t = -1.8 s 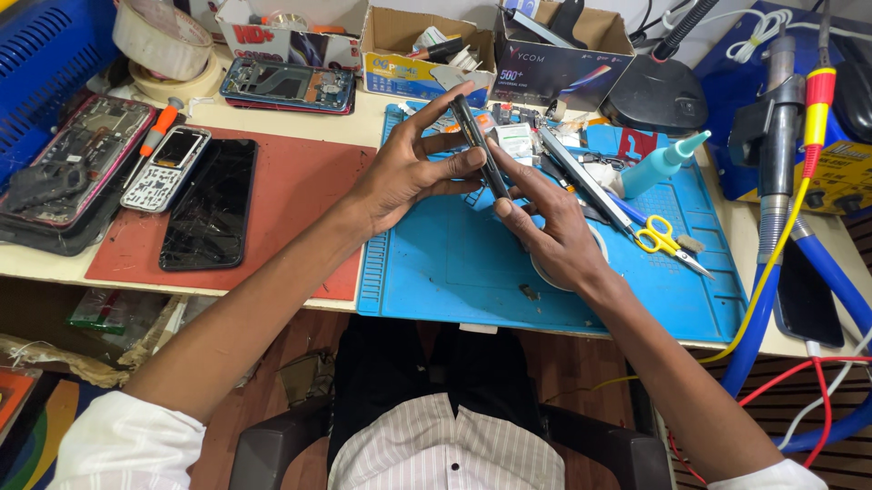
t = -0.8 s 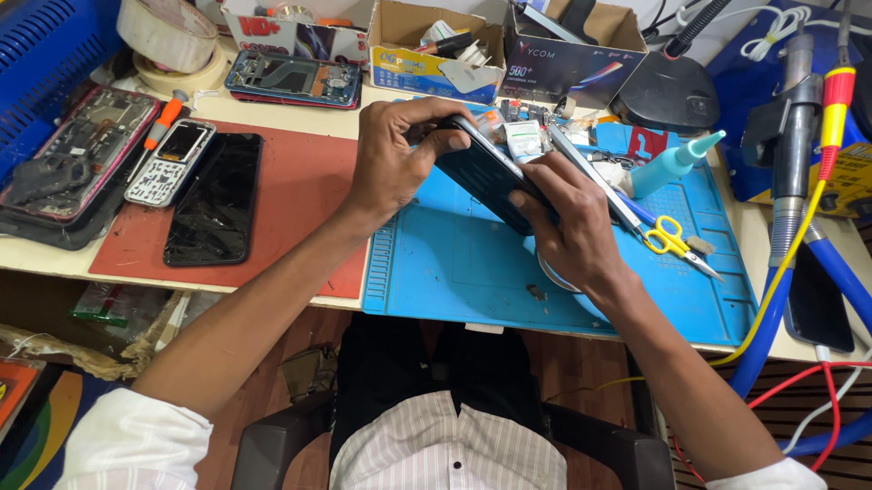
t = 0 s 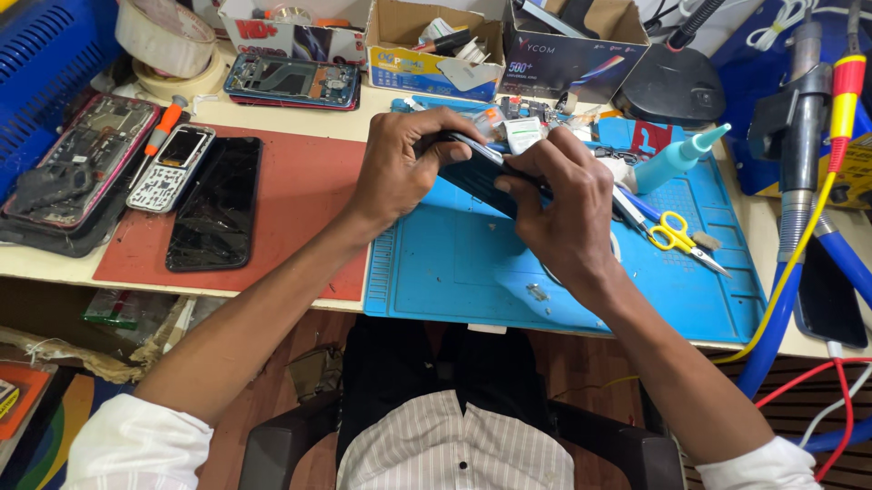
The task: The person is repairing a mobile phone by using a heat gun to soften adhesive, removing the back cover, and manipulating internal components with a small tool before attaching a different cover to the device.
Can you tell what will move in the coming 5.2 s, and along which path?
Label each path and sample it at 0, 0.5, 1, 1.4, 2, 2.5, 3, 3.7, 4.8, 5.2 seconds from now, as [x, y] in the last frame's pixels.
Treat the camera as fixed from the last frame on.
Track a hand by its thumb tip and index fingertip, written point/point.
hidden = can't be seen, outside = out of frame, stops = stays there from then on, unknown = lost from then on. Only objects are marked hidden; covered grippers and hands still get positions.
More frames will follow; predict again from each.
black smartphone: [488, 171] [501, 173] [503, 202] [507, 205] [513, 177] [512, 179] [500, 141] [502, 158] stops
left hand: [474, 148]/[482, 139] [475, 140]/[477, 130] [494, 206]/[491, 181] [496, 207]/[488, 188] [502, 194]/[502, 170] [497, 196]/[506, 174] [491, 148]/[491, 125] [508, 171]/[503, 157] [509, 174]/[503, 167] [507, 175]/[504, 157]
right hand: [504, 181]/[516, 166] [516, 195]/[534, 162] [520, 210]/[529, 179] [516, 211]/[527, 189] [544, 178]/[556, 146] [544, 182]/[564, 166] [542, 138]/[561, 106] [546, 144]/[560, 116] [548, 144]/[563, 112] [549, 148]/[562, 120]

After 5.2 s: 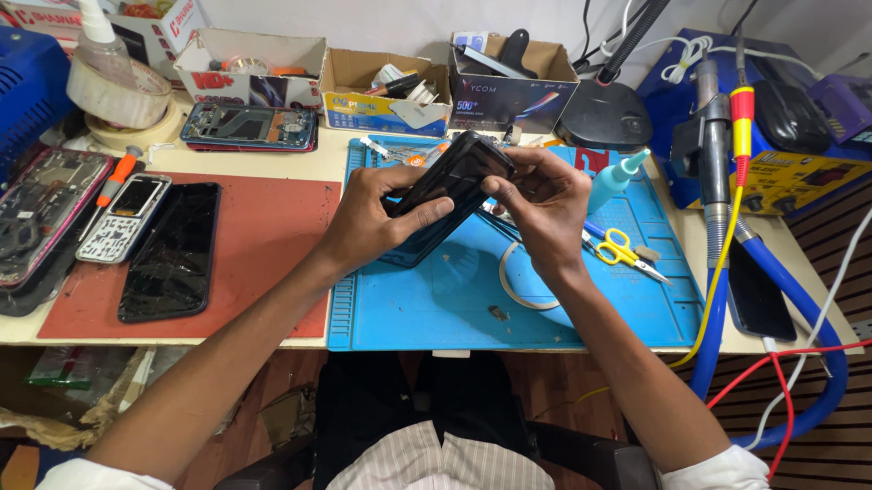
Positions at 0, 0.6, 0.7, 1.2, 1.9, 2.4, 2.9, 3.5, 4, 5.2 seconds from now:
black smartphone: [447, 195] [449, 198] [448, 197] [420, 183] [441, 201] [445, 202] [443, 197] [441, 167] [383, 168] [380, 164]
small SIM card tray: [436, 220] [436, 220] [436, 220] [436, 220] [436, 220] [436, 220] [436, 220] [436, 220] [451, 213] [452, 182]
left hand: [448, 208]/[446, 191] [449, 210]/[449, 189] [446, 211]/[446, 192] [427, 200]/[403, 145] [427, 195]/[422, 182] [413, 192]/[405, 176] [410, 187]/[402, 174] [388, 150]/[376, 129] [358, 134]/[358, 123] [380, 156]/[365, 131]
right hand: [484, 181]/[494, 156] [488, 183]/[504, 170] [489, 181]/[506, 166] [445, 195]/[456, 167] [456, 208]/[461, 187] [474, 220]/[486, 191] [474, 216]/[487, 188] [497, 190]/[519, 189] [464, 218]/[462, 205] [459, 184]/[474, 170]

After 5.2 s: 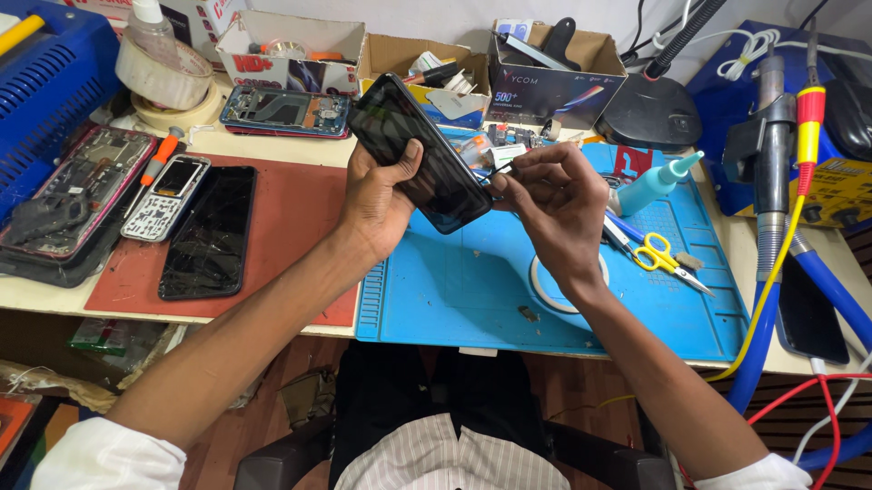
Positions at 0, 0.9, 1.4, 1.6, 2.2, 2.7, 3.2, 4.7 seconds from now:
small SIM card tray: [495, 176] [503, 179] [489, 188] [486, 202] hidden hidden hidden hidden
left hand: [421, 145]/[406, 119] [418, 144]/[404, 117] [420, 146]/[402, 118] [435, 158]/[415, 117] [411, 142]/[393, 117] [411, 141]/[391, 111] [415, 143]/[397, 113] [411, 142]/[393, 102]
right hand: [501, 177]/[518, 164] [509, 181]/[511, 173] [503, 196]/[497, 184] [499, 205]/[491, 194] [474, 215]/[487, 174] [470, 215]/[473, 184] [489, 199]/[490, 190] [503, 207]/[479, 193]

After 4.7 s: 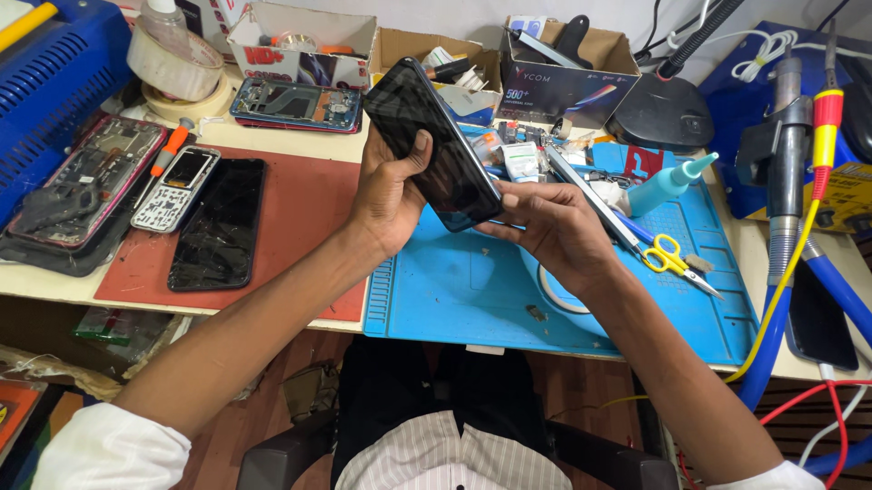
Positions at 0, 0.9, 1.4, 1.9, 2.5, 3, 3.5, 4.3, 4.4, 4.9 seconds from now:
black smartphone: [433, 146] [441, 152] [441, 148] [450, 139] [512, 224] [494, 213] [487, 202] [482, 174] [494, 181] [461, 159]
left hand: [430, 137]/[412, 96] [436, 142]/[423, 107] [438, 143]/[415, 99] [442, 136]/[427, 91] [464, 131]/[508, 187] [487, 162]/[531, 203] [468, 149]/[518, 182] [449, 141]/[493, 148] [465, 151]/[499, 152] [436, 130]/[472, 127]
right hand: [519, 203]/[495, 190] [531, 199]/[485, 182] [519, 187]/[488, 195] [510, 186]/[489, 181] [567, 157]/[553, 151] [556, 158]/[530, 155] [510, 204]/[532, 137] [510, 184]/[502, 168] [526, 166]/[510, 177] [510, 207]/[498, 151]

